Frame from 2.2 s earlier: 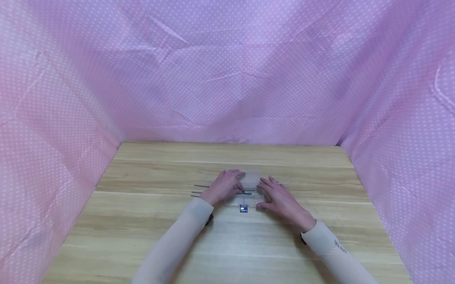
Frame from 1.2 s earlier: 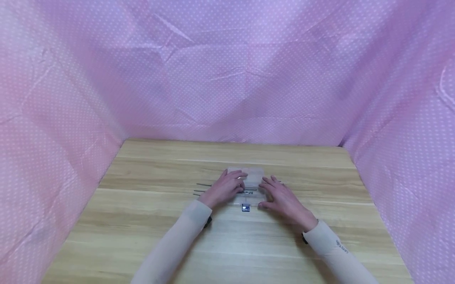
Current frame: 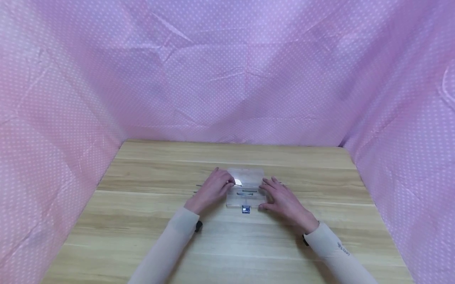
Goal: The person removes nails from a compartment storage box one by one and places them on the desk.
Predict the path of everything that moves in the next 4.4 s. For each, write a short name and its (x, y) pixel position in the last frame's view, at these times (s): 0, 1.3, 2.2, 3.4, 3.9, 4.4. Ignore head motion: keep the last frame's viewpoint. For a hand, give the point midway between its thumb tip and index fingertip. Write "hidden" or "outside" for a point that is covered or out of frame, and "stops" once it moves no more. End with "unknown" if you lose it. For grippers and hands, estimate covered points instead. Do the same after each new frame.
dark metal nail: (234, 185) (210, 181) (206, 182) stops
left hand: (232, 186) (207, 182) (203, 183) stops

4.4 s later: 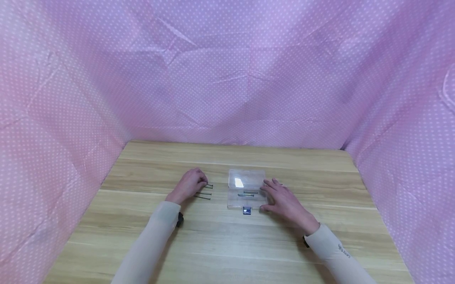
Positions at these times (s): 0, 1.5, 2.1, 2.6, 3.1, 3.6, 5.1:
left hand: (204, 185) (235, 190) (242, 194) (245, 195) stops

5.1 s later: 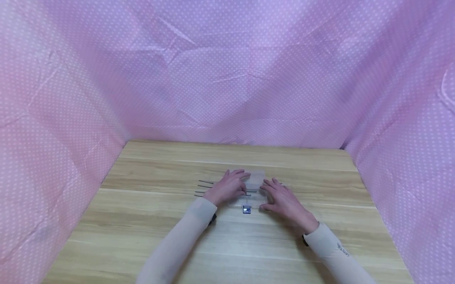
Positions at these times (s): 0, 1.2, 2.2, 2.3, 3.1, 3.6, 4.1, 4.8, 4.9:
dark metal nail: (246, 193) (241, 184) (228, 183) (227, 183) (213, 188) (207, 192) (204, 195) (203, 198) (203, 199)
left hand: (244, 196) (242, 187) (229, 187) (227, 187) (212, 192) (205, 195) (204, 199) (203, 203) (203, 203)

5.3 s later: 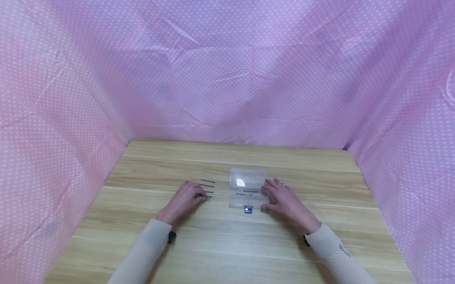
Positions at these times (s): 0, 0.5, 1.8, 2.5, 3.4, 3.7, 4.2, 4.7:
left hand: (203, 201) (204, 202) (209, 198) (227, 191) (244, 192) stops

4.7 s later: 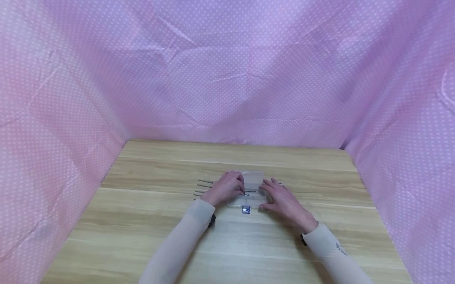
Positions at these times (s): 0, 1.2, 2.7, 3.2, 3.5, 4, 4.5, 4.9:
dark metal nail: (242, 195) (242, 194) (235, 186) (227, 186) (223, 187) (217, 188) (213, 191) (208, 192)
left hand: (242, 196) (241, 195) (236, 190) (226, 189) (221, 190) (216, 191) (211, 193) (206, 194)

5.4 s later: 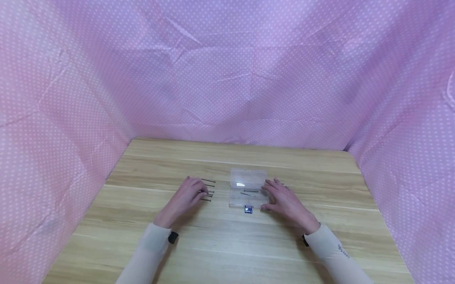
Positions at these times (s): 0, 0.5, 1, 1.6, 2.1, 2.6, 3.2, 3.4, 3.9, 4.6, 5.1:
dark metal nail: (206, 194) (204, 199) (203, 201) (202, 202) (202, 203) (204, 206) (204, 207) (204, 206) (203, 202) stops
left hand: (204, 196) (201, 201) (201, 204) (201, 205) (202, 206) (203, 207) (203, 208) (203, 207) (206, 203) (229, 195) (243, 191)

